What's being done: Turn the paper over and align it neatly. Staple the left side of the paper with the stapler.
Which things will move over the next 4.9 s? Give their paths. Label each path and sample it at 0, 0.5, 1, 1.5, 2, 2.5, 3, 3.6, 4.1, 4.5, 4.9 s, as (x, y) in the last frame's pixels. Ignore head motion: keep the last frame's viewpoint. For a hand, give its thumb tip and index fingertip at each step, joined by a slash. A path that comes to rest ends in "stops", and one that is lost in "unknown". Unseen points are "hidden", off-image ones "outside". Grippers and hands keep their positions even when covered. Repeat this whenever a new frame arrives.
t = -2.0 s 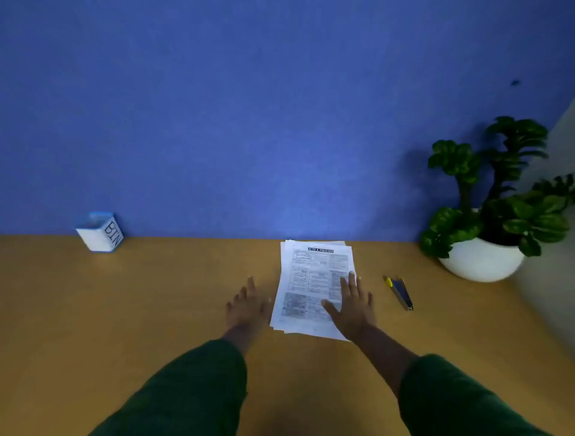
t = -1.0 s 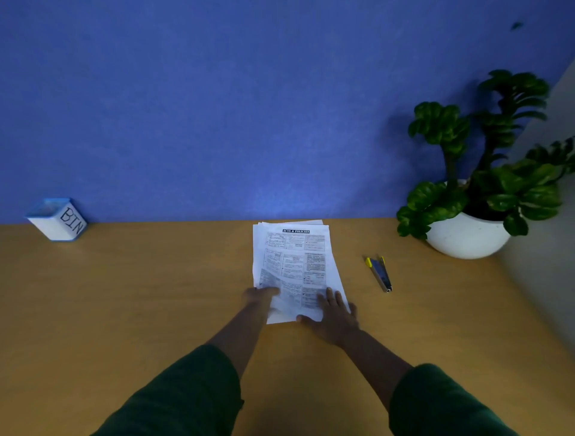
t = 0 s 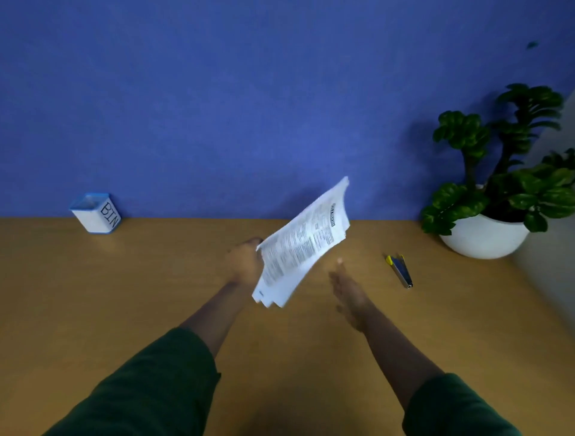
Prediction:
stack of printed paper sheets: (301, 245) (280, 288) (269, 297) (268, 290) (268, 290) (269, 286) (248, 295) stops
metal stapler with yellow tips: (401, 270) (401, 270) (401, 270) (401, 270) (394, 266) (345, 277) (272, 339) (270, 361) (279, 352) (272, 359) (270, 357)
left hand: (257, 248)/(262, 245) (219, 310)/(232, 287) (328, 362)/(321, 318) (327, 346)/(319, 327) (325, 346)/(319, 327) (312, 353)/(316, 326) (249, 358)/(255, 348) (257, 364)/(261, 325) stops
right hand: (338, 259)/(325, 268) (319, 324)/(327, 317) (316, 322)/(324, 326) (404, 286)/(420, 281) (400, 274)/(405, 282) (360, 262)/(347, 268) (272, 345)/(269, 337) (274, 368)/(268, 356) (277, 357)/(278, 346) (277, 370)/(270, 355) (268, 363)/(270, 350)

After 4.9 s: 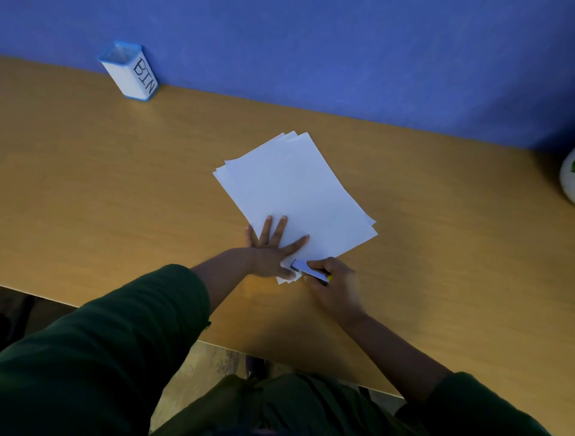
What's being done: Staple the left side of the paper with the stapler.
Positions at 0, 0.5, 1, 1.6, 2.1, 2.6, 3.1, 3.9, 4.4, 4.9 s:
metal stapler with yellow tips: (311, 271) (318, 272) (320, 267) (313, 269) (324, 262) (311, 267) (315, 265) (337, 267) (343, 269) (350, 272)
left hand: (295, 275)/(305, 236) (297, 275)/(306, 235) (297, 275)/(306, 235) (296, 275)/(306, 235) (296, 276)/(306, 235) (298, 272)/(305, 235) (296, 273)/(305, 234) (292, 289)/(305, 230) (296, 283)/(306, 229) (299, 261)/(302, 235)
right hand: (308, 276)/(311, 264) (313, 277)/(317, 263) (315, 271)/(318, 258) (308, 273)/(311, 260) (317, 265)/(321, 252) (307, 271)/(310, 259) (307, 269)/(312, 258) (331, 258)/(333, 254) (337, 258)/(338, 255) (343, 261)/(344, 260)

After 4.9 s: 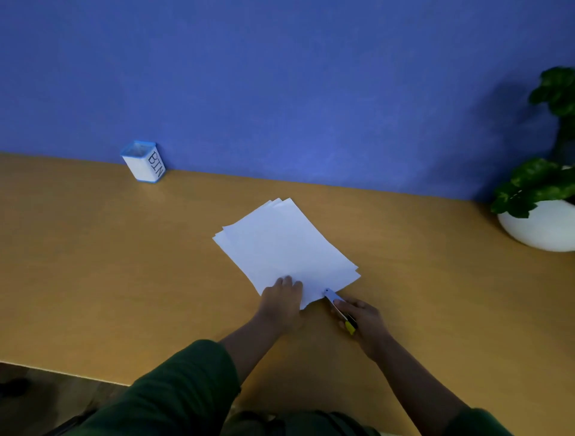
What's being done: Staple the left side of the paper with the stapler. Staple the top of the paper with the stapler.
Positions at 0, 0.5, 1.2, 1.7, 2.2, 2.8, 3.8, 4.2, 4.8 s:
stack of printed paper sheets: (286, 253) (284, 245) (306, 230) (325, 242) (332, 262) (329, 255) (340, 263) (331, 256) (346, 247)
metal stapler with yellow tips: (341, 310) (344, 307) (373, 237) (396, 184) (404, 203) (412, 207) (413, 198) (421, 190) (432, 165)
left hand: (295, 308)/(295, 284) (275, 281)/(279, 283) (309, 214)/(310, 198) (332, 194)/(345, 182) (350, 188)/(367, 174) (360, 189)/(362, 168) (365, 187)/(365, 173) (363, 181)/(360, 180) (378, 167)/(374, 169)
right hand: (333, 302)/(334, 301) (338, 301)/(337, 299) (364, 231)/(368, 223) (371, 198)/(377, 172) (381, 219)/(387, 209) (385, 224)/(391, 213) (386, 212)/(391, 203) (397, 203)/(400, 189) (408, 178)/(411, 171)

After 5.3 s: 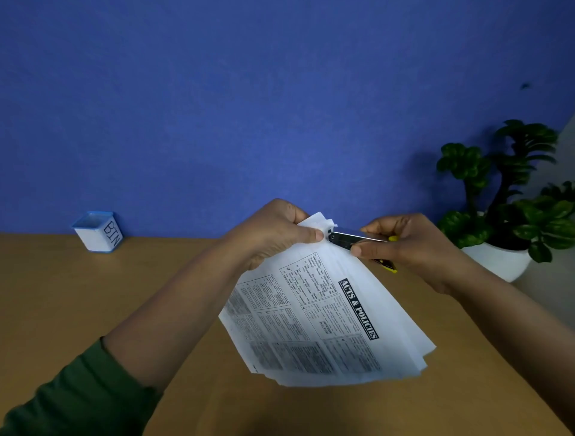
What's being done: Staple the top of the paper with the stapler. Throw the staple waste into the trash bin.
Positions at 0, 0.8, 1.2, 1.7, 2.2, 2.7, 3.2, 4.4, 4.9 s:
stack of printed paper sheets: (312, 315) (290, 317) (288, 322) (286, 319) (284, 323) (296, 301) (304, 292) (314, 323) (314, 323)
metal stapler with yellow tips: (361, 245) (390, 330) stops
left hand: (321, 235)/(318, 239) (298, 238)/(300, 244) (295, 241)/(298, 249) (303, 238)/(298, 251) (313, 236)/(309, 246) (312, 224)/(305, 234) (303, 220)/(301, 226) (240, 295)/(226, 278) (224, 315)/(211, 298)
right hand: (348, 252)/(351, 245) (382, 325)/(393, 335) (381, 324)/(390, 331) (346, 244)/(345, 245) (321, 245)/(323, 255) (322, 231)/(327, 242) (361, 232)/(360, 239) (348, 310)/(346, 319) (308, 277)/(307, 280)

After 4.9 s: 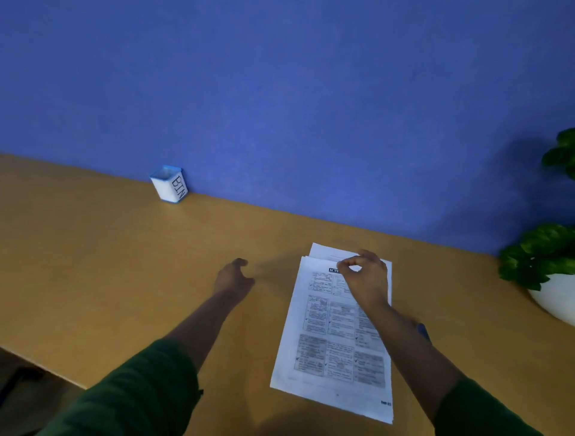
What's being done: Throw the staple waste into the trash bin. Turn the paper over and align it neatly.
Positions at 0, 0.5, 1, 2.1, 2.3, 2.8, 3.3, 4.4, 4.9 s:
stack of printed paper sheets: (337, 331) (337, 331) (337, 331) (337, 331) (337, 331) (337, 331) (337, 331) (346, 319) (344, 306)
left hand: (252, 280)/(244, 261) (192, 266)/(189, 250) (126, 244)/(124, 230) (126, 231)/(132, 218) (124, 231)/(132, 218) (133, 237)/(132, 228) (195, 293)/(197, 277) (317, 321)/(299, 290) (299, 302)/(310, 289)
right hand: (341, 263)/(339, 266) (260, 238)/(260, 240) (170, 208)/(175, 211) (172, 160)/(173, 164) (169, 166)/(171, 170) (193, 202)/(201, 197) (271, 285)/(277, 276) (329, 365)/(361, 355) (353, 330)/(386, 320)

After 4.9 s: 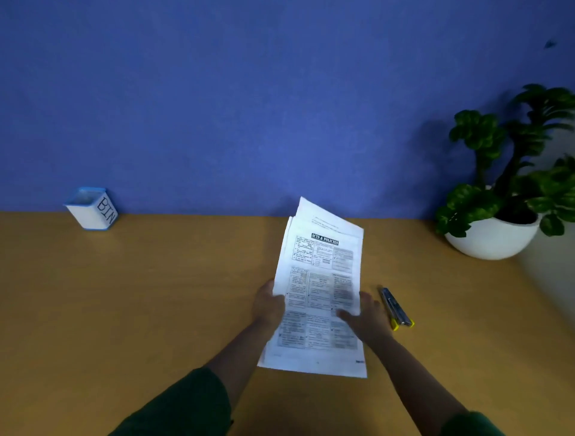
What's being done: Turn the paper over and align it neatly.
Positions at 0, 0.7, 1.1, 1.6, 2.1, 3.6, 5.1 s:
stack of printed paper sheets: (318, 292) (314, 234) (314, 250) (306, 215) (309, 245) (297, 244) (288, 256)
left hand: (282, 299)/(288, 284) (278, 247)/(283, 238) (286, 248)/(288, 235) (283, 222)/(281, 213) (249, 253)/(244, 248) (257, 273)/(260, 261) (277, 297)/(272, 277)
right hand: (335, 310)/(358, 293) (355, 229)/(352, 222) (349, 243)/(349, 231) (343, 260)/(361, 246) (352, 266)/(351, 259) (349, 259)/(390, 248) (333, 283)/(329, 280)

